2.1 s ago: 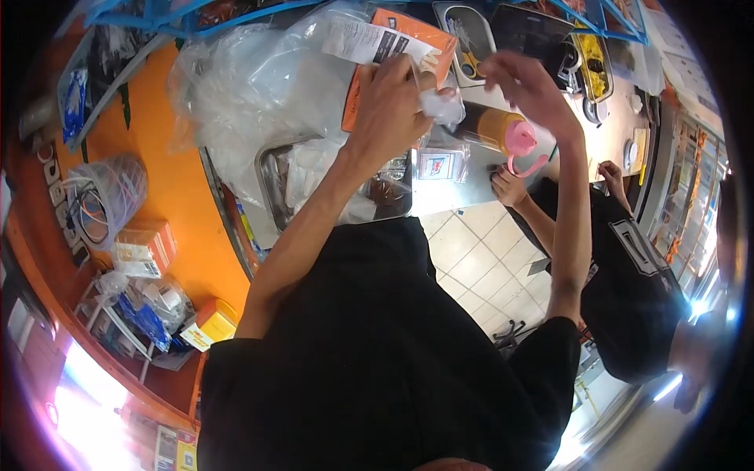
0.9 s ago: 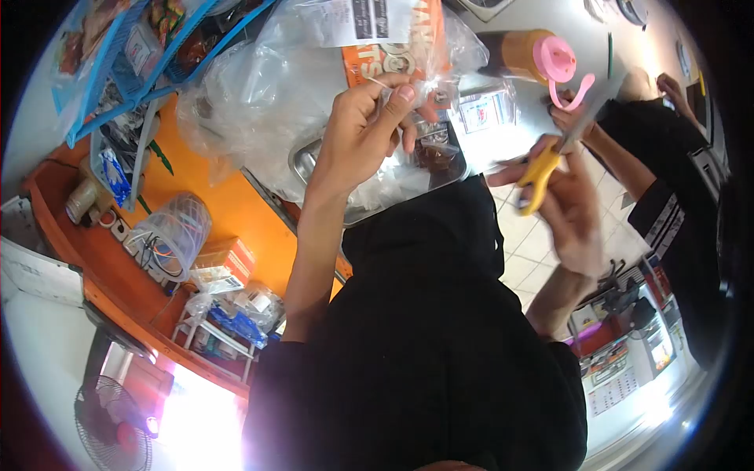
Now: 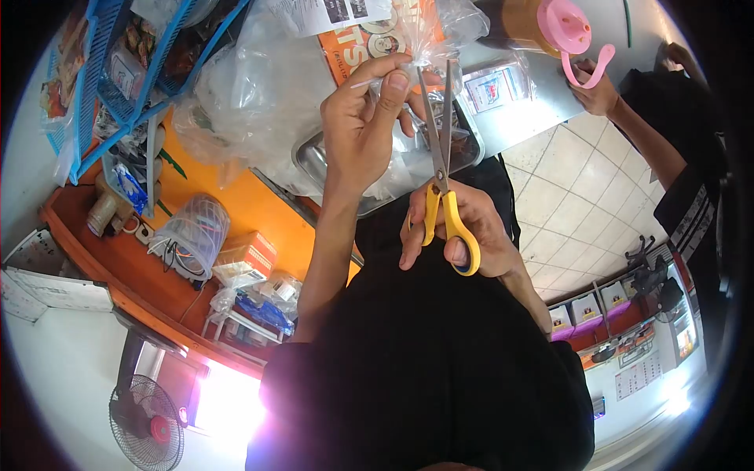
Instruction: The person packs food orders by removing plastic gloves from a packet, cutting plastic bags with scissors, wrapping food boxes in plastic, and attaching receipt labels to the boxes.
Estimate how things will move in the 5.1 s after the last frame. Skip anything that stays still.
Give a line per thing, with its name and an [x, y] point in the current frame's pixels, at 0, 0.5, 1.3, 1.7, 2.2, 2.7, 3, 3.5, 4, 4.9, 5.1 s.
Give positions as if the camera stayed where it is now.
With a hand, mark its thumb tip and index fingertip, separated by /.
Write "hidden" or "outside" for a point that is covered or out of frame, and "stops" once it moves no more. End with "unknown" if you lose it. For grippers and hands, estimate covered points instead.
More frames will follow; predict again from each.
yellow-handled scissors: [443, 188] [438, 186] [431, 167] [423, 157] [421, 143] [408, 137] [423, 135] [484, 181] [532, 147] [532, 85] [524, 81]
orange food box in clear plastic bag: [382, 38] [384, 38] [386, 37] [383, 33] [381, 26] [377, 20] [377, 21] [368, 11] [389, 1] [393, 1] [404, 2]
white cable tie: [386, 74] [383, 75] hidden hidden hidden hidden hidden hidden [365, 48] hidden hidden
left hand: [401, 77]/[410, 60] [400, 77]/[409, 58] [403, 75]/[403, 54] [398, 76]/[399, 54] [393, 79]/[395, 57] [387, 76]/[387, 54] [394, 76]/[398, 56] [369, 56]/[376, 33] [429, 62]/outside [457, 12]/[406, 11] outside
right hand: [442, 252]/[418, 225] [442, 252]/[415, 226] [413, 225]/[406, 194] [410, 207]/[406, 186] [394, 184]/[410, 195] [374, 187]/[401, 192] [384, 181]/[416, 183] [458, 210]/[479, 166] [491, 51]/[450, 71] [542, 104]/[553, 93] [529, 112]/[539, 100]

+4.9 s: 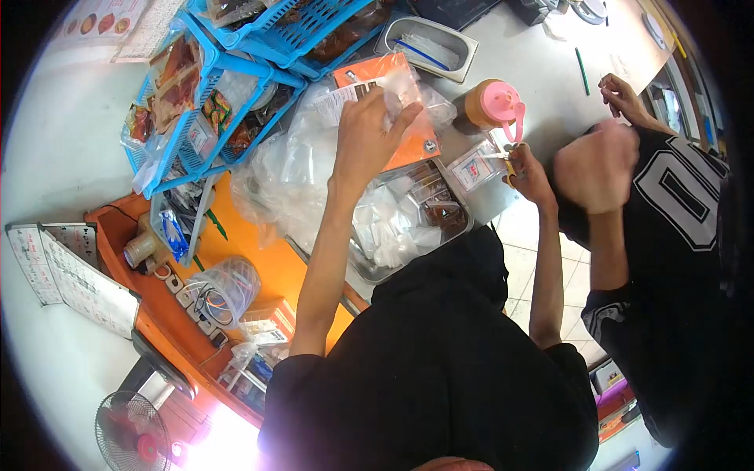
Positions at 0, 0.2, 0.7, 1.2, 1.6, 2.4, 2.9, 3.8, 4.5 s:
orange food box in clear plastic bag: [389, 112] [390, 115] [388, 112] [386, 114] [383, 107] [351, 105] [344, 137] [298, 143] [296, 164]
white printed receipt: [348, 100] [348, 100] [348, 100] [348, 100] [348, 100] [348, 100] [348, 100] [258, 146] [242, 143]
left hand: [423, 114]/[397, 117] [435, 96]/[406, 103] [396, 114]/[398, 94] [407, 145]/[389, 119] [388, 154]/[374, 127] [378, 97]/[363, 102] [333, 130]/[346, 140] [329, 165]/[308, 165] [330, 165]/[313, 158]
right hand: [513, 171]/[518, 160] [510, 183]/[516, 170] [503, 170]/[518, 169] [478, 191]/[490, 163] [373, 131]/[376, 99] [331, 180]/[336, 159] [392, 103]/[381, 77] [278, 142]/[277, 115] [257, 120]/[264, 121]

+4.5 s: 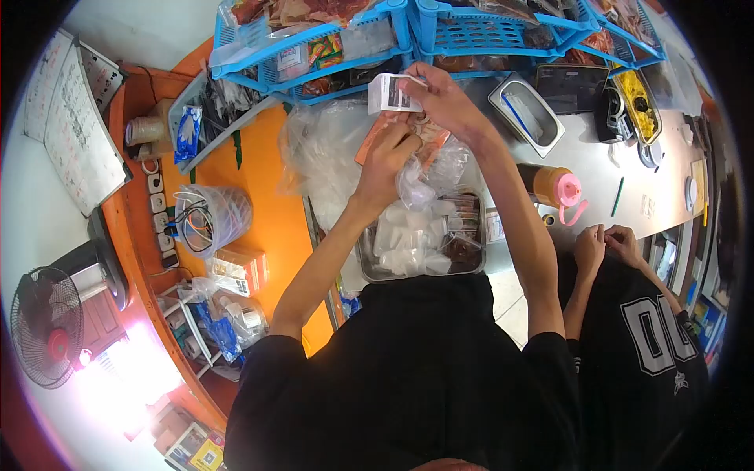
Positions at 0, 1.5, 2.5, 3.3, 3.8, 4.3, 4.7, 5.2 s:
orange food box in clear plastic bag: [403, 141] [414, 128] [415, 102] [431, 109] [424, 118] [458, 281] [429, 157] [407, 168]
white printed receipt: [395, 94] [517, 156] stops
left hand: [432, 161]/[422, 147] [407, 124]/[397, 99] [337, 66]/[348, 85] [457, 122]/[461, 93] [441, 124]/[426, 134] [449, 301]/[437, 287] [423, 135]/[398, 129] [429, 116]/[419, 116]
right hand: [398, 83]/[398, 88] [420, 103]/[416, 98] [496, 80]/[478, 107] [400, 148]/[412, 145] [481, 112]/[475, 108] [340, 168]/[314, 198] [456, 90]/[452, 92] [419, 212]/[433, 205]

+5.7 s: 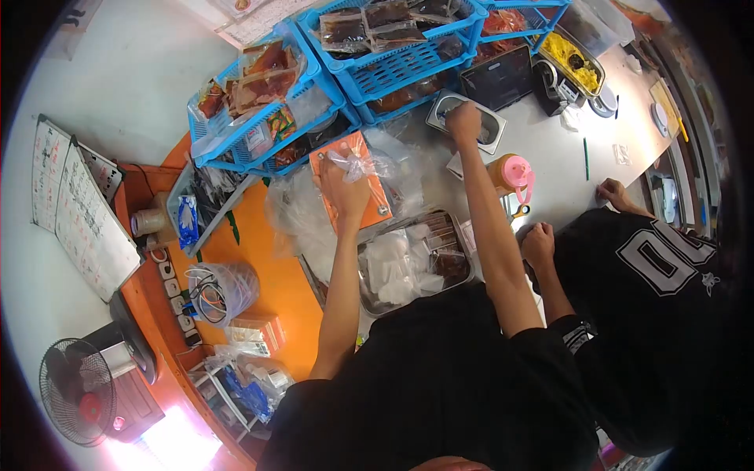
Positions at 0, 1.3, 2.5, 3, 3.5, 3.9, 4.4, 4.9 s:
white cable tie: hidden [455, 105] [371, 160] [352, 160] [360, 168] [362, 169] [367, 168] [370, 169]
left hand: [351, 150]/[349, 161] [356, 183]/[356, 171] [354, 175]/[354, 158] [347, 168]/[345, 160] [356, 162]/[356, 159] [357, 165]/[357, 163] [361, 167]/[364, 165] [364, 166]/[366, 167]
right hand: [452, 105]/[458, 106] [449, 106]/[452, 105] [382, 161]/[381, 157] [361, 160]/[358, 156] [367, 181]/[363, 170] [370, 180]/[364, 175] [369, 174]/[366, 148] [371, 175]/[369, 151]

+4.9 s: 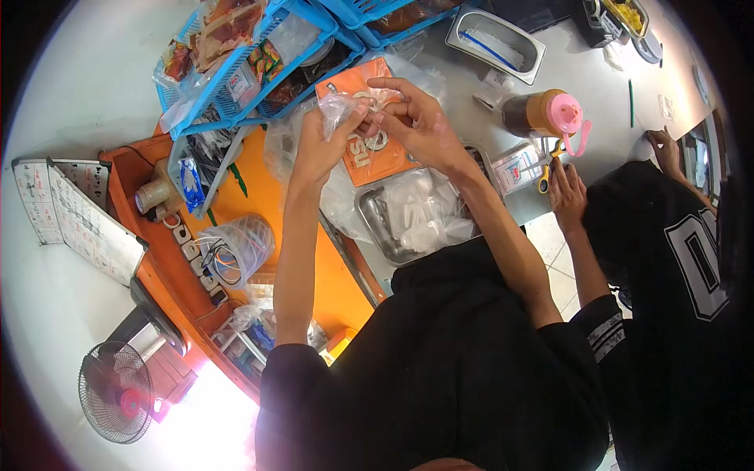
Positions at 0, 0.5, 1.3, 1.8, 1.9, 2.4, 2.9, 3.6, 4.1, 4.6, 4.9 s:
white printed receipt: [494, 91] [494, 91] [494, 91] [460, 158] [442, 220] [458, 203] [429, 102] [436, 127] [384, 218] [410, 226] [388, 207]
left hand: [365, 107]/[370, 105] [371, 116]/[375, 112] [381, 118]/[367, 106] [381, 173]/[346, 92] [444, 234]/[438, 139] [450, 173]/[451, 175] [395, 103]/[408, 90] [425, 140]/[432, 130] [395, 200]/[404, 187] [422, 219]/[432, 202] [402, 199]/[414, 177]
right hand: [375, 118]/[371, 86] [381, 109]/[375, 93] [466, 89]/[472, 80] [464, 171]/[466, 163] [471, 215]/[473, 203] [626, 48]/[622, 46] [600, 31]/[598, 35] [595, 48]/[595, 52] [609, 66]/[611, 65] [460, 188]/[479, 194] [464, 171]/[476, 180]

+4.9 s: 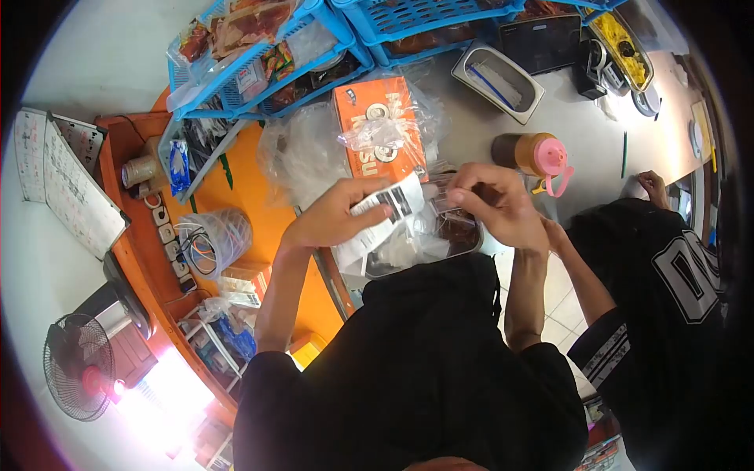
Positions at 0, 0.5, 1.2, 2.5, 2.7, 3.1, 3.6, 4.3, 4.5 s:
white printed receipt: [379, 219] [396, 221] [398, 232] [378, 168] stops
left hand: [391, 213]/[403, 195] [404, 214]/[418, 200] [409, 223]/[424, 198] [332, 174]/[336, 172] [333, 170]/[342, 167] [332, 170]/[342, 159] [343, 168]/[345, 172] [344, 166]/[350, 168] [346, 166]/[351, 170]
right hand: [450, 195]/[461, 205] [445, 221]/[455, 221] [457, 240]/[437, 184] [621, 88]/[618, 90] [604, 75]/[598, 81] [603, 100]/[597, 100] [625, 133]/[628, 127] [374, 177]/[411, 153] [386, 191]/[431, 168]

